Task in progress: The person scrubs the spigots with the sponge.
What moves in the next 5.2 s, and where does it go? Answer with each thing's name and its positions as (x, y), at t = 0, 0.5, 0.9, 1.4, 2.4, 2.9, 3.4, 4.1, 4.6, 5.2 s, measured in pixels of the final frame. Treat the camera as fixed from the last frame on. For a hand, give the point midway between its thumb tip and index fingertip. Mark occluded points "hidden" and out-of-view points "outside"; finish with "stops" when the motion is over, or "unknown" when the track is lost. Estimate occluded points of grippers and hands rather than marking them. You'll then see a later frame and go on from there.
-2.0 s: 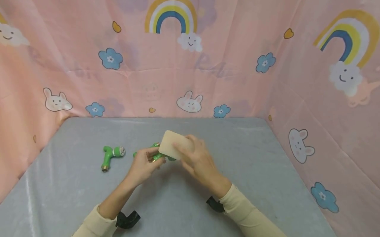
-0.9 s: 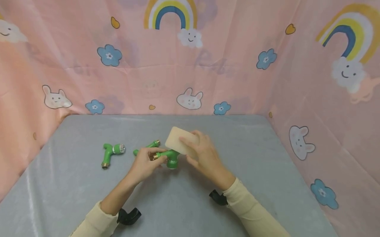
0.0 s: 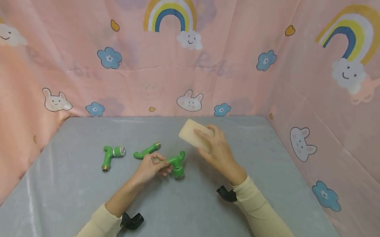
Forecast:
beige rectangular sponge: (195, 134) (195, 134) (194, 134) (195, 134) (191, 138) (192, 137) (192, 137) (175, 146) (180, 142) (176, 143)
green spigot with blue-dotted chrome cap: (147, 152) (147, 152) (147, 152) (147, 152) (147, 152) (146, 158) (141, 155) (153, 168) (153, 164) (155, 162)
left hand: (173, 161) (172, 161) (171, 160) (166, 155) (149, 149) (148, 155) (146, 145) (161, 150) (167, 154) (168, 154)
right hand: (202, 139) (202, 139) (201, 139) (201, 139) (199, 141) (199, 141) (199, 141) (184, 148) stops

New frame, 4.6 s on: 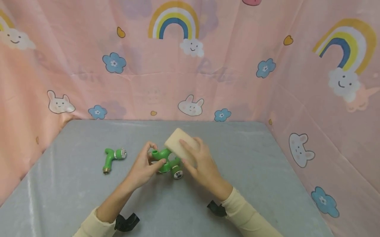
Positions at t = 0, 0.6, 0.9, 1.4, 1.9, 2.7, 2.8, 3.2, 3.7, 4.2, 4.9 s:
beige rectangular sponge: (181, 144) (178, 145) (191, 140) (186, 141) (179, 144) (180, 144) (181, 144) (194, 135) (189, 139) (183, 146) (185, 143)
green spigot with blue-dotted chrome cap: (161, 156) (162, 157) (165, 154) (162, 152) (159, 155) (157, 153) (157, 152) (158, 150) (157, 149) (156, 150) (161, 153)
left hand: (168, 156) (169, 156) (168, 155) (165, 150) (165, 147) (163, 145) (164, 145) (162, 145) (161, 145) (159, 145) (166, 147)
right hand: (187, 149) (186, 150) (196, 143) (193, 145) (188, 149) (189, 147) (190, 148) (199, 140) (197, 143) (192, 150) (195, 147)

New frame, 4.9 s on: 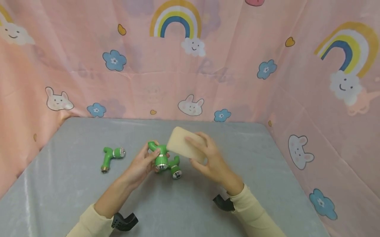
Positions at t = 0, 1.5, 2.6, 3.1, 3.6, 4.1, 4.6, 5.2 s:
beige rectangular sponge: (185, 144) (185, 146) (191, 149) (190, 146) (186, 145) (188, 141) (198, 138) (194, 141)
green spigot with blue-dotted chrome cap: (160, 153) (160, 157) (166, 155) (166, 156) (167, 157) (167, 156) (166, 154) (165, 151)
left hand: (166, 147) (173, 156) (170, 152) (170, 154) (173, 155) (173, 152) stops
right hand: (195, 147) (196, 150) (197, 151) (196, 149) (194, 149) (196, 146) (202, 141) (200, 143)

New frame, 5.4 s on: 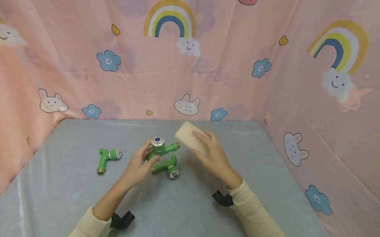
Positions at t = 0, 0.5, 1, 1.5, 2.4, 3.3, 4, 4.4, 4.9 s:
beige rectangular sponge: (191, 137) (186, 144) (174, 146) (175, 147) (172, 150) (174, 148) (170, 149) (178, 143) (168, 151)
green spigot with blue-dotted chrome cap: (160, 149) (153, 146) (151, 152) (153, 150) (155, 145) (152, 147) (154, 162) (158, 154) (154, 165)
left hand: (165, 147) (158, 142) (165, 147) (168, 150) (163, 146) (162, 146) (166, 150) (165, 152) (167, 154)
right hand: (197, 142) (193, 147) (183, 151) (185, 149) (182, 154) (183, 152) (181, 154) (187, 148) (178, 156)

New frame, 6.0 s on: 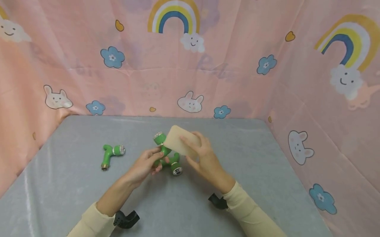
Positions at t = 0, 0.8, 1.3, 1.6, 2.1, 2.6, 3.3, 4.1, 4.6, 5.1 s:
beige rectangular sponge: (180, 141) (176, 145) (185, 140) (180, 142) (182, 140) (179, 143) (188, 135) (187, 145) (185, 139) (190, 141)
right hand: (189, 146) (185, 150) (193, 144) (189, 147) (190, 145) (188, 146) (194, 142) (194, 148) (194, 144) (197, 144)

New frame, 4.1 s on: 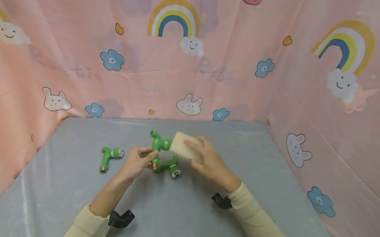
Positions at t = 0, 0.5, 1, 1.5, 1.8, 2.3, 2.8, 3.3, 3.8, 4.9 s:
beige rectangular sponge: (186, 147) (184, 141) (189, 143) (183, 140) (181, 141) (178, 144) (174, 146) (170, 152) (177, 155) (174, 150)
green spigot with blue-dotted chrome cap: (159, 145) (161, 146) (160, 145) (161, 148) (159, 147) (159, 147) (157, 145) (149, 144) (150, 141) (158, 143)
left hand: (164, 152) (168, 153) (166, 150) (170, 152) (169, 151) (169, 148) (168, 149) (164, 145) (160, 143) (170, 153)
right hand: (193, 150) (193, 146) (196, 146) (192, 146) (189, 147) (186, 149) (182, 152) (178, 157) (184, 159) (183, 154)

